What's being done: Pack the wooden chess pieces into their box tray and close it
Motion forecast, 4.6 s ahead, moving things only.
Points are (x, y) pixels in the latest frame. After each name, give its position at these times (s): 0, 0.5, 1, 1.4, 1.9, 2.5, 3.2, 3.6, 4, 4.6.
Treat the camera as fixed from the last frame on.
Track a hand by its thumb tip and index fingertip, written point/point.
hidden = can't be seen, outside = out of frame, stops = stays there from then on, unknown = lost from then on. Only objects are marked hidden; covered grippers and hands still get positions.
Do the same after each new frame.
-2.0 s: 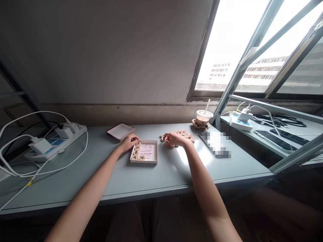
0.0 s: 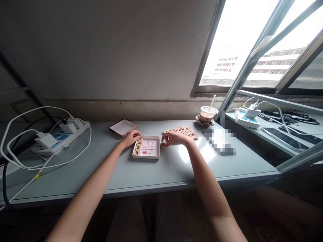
white box tray: (146, 147) (146, 147) (146, 153) stops
round wooden chess piece: (163, 144) (171, 141) hidden hidden hidden hidden hidden hidden hidden hidden
round wooden chess piece: (140, 140) (140, 140) (140, 140) (143, 145) (162, 131) (162, 133) hidden hidden hidden hidden
round wooden chess piece: (139, 144) (139, 144) (139, 144) (139, 144) (139, 144) (140, 146) (162, 135) hidden hidden hidden
round wooden chess piece: (138, 148) (138, 148) (138, 148) (138, 148) (138, 148) (138, 148) (138, 148) (138, 148) (138, 150) (163, 138)
right hand: (163, 148)/(162, 143) (172, 144)/(172, 142) (149, 145)/(145, 140) (146, 146)/(144, 143) (161, 133)/(161, 129) (142, 150)/(141, 143) (161, 136)/(160, 133) (150, 145)/(145, 140) (140, 156)/(138, 150) (165, 141)/(163, 139)

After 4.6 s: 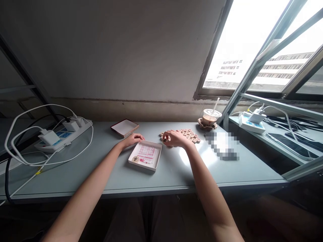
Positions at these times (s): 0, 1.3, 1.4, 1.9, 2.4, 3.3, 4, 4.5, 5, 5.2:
white box tray: (145, 155) (145, 157) (144, 157) (141, 156) (141, 158) (138, 154) (136, 147) (136, 146) (138, 147) (147, 151)
folded red-and-white board sheet: (146, 155) (146, 155) (146, 155) (146, 155) (146, 155) (143, 154) (161, 157) (162, 165) (152, 160) (151, 147)
round wooden chess piece: (136, 159) (136, 159) (138, 158) (166, 143) (166, 143) hidden hidden hidden hidden hidden
left hand: (142, 141)/(143, 142) (141, 141)/(144, 143) (141, 141)/(144, 142) (141, 141)/(143, 143) (141, 142)/(142, 144) (139, 138)/(141, 139) (131, 135)/(133, 136) (132, 132)/(135, 128) (138, 135)/(140, 136) (143, 140)/(146, 139)
right hand: (166, 143)/(164, 141) (137, 163)/(134, 158) (140, 161)/(138, 156) (168, 149)/(165, 145) (167, 148)/(163, 144) (147, 155)/(141, 150) (165, 149)/(160, 147) (160, 161)/(158, 152) (155, 155)/(156, 153) (154, 142)/(153, 141)

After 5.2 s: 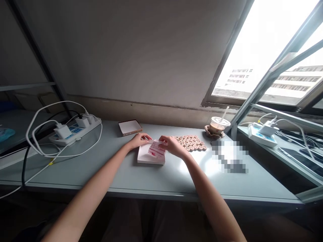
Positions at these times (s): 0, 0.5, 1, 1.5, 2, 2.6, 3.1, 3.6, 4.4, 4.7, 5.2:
white box tray: (151, 153) (152, 154) (151, 153) (151, 154) (151, 154) (151, 154) (153, 158) (156, 162) stops
folded red-and-white board sheet: (157, 150) (152, 152) (151, 154) (151, 154) (157, 160) stops
round wooden chess piece: hidden hidden hidden hidden (171, 149) (170, 149) (158, 145) (154, 148) (154, 148) (153, 149) hidden
round wooden chess piece: hidden hidden hidden hidden hidden hidden hidden hidden (173, 143) (164, 145) (157, 149)
left hand: (149, 142)/(151, 141) (152, 143)/(151, 141) (149, 146)/(151, 139) (148, 147)/(151, 142) (149, 143)/(150, 140) (150, 147)/(147, 142) (153, 145)/(152, 145) (156, 148)/(154, 147) stops
right hand: (160, 145)/(159, 144) (155, 150)/(150, 143) (152, 149)/(152, 149) (150, 160)/(148, 149) (172, 140)/(172, 139) (171, 151)/(169, 149) (159, 148)/(159, 145) (155, 148)/(156, 148) (171, 145)/(172, 143) (165, 146)/(164, 144) (157, 151)/(159, 150)

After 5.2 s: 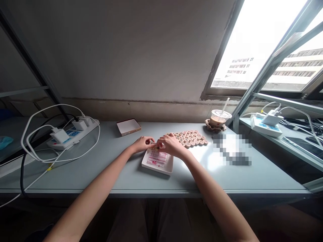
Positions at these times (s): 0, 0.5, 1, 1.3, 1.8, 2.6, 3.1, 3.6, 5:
round wooden chess piece: hidden hidden hidden (170, 141) (162, 147) stops
round wooden chess piece: hidden hidden hidden hidden hidden hidden (176, 146) (176, 143) (167, 147)
right hand: (157, 149)/(159, 148) (168, 140)/(168, 138) (167, 139)/(167, 138) (169, 139)/(169, 140) (160, 148)/(160, 146) (160, 149)/(161, 146) (169, 141)/(170, 142) (178, 147)/(175, 144) (177, 141)/(179, 139)

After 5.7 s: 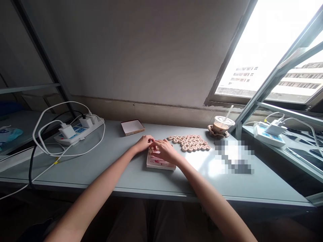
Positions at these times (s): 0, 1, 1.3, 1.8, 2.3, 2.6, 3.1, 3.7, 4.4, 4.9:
round wooden chess piece: hidden hidden (174, 140) (164, 146) (161, 150) stops
round wooden chess piece: hidden hidden hidden hidden hidden hidden (178, 144) (165, 149) stops
left hand: (154, 143)/(154, 145) (156, 153)/(160, 138) (157, 152)/(161, 143) (158, 151)/(160, 145) (159, 146)/(160, 146) (160, 150)/(161, 145) (160, 150)/(161, 146) (162, 149)/(161, 147) (166, 152)/(163, 146) (164, 149)/(163, 146)
right hand: (152, 152)/(152, 149) (173, 139)/(173, 136) (171, 141)/(170, 137) (163, 149)/(163, 145) (163, 153)/(162, 151) (176, 144)/(178, 140) (175, 143)/(176, 143) (163, 154)/(162, 151) (170, 142)/(172, 144) (180, 134)/(181, 138)

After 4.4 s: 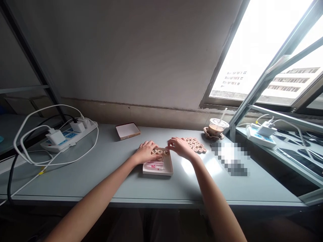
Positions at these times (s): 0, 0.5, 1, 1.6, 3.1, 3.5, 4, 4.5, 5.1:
round wooden chess piece: hidden hidden (172, 140) (171, 145) (165, 152) stops
round wooden chess piece: hidden hidden hidden hidden hidden hidden (174, 145) (150, 155) (147, 157)
left hand: (163, 156)/(160, 149) (161, 153)/(160, 150) (156, 148)/(158, 147) (156, 146)/(155, 148) (151, 144)/(149, 145) (152, 144)/(149, 145) (153, 146)/(153, 144) (152, 145)/(154, 145) (152, 148)/(154, 145)
right hand: (167, 146)/(169, 148) (177, 137)/(178, 141) (170, 138)/(172, 141) (171, 144)/(170, 142) (167, 155)/(166, 154) (176, 143)/(174, 139) (172, 143)/(172, 143) (152, 159)/(148, 156) (154, 155)/(155, 156)

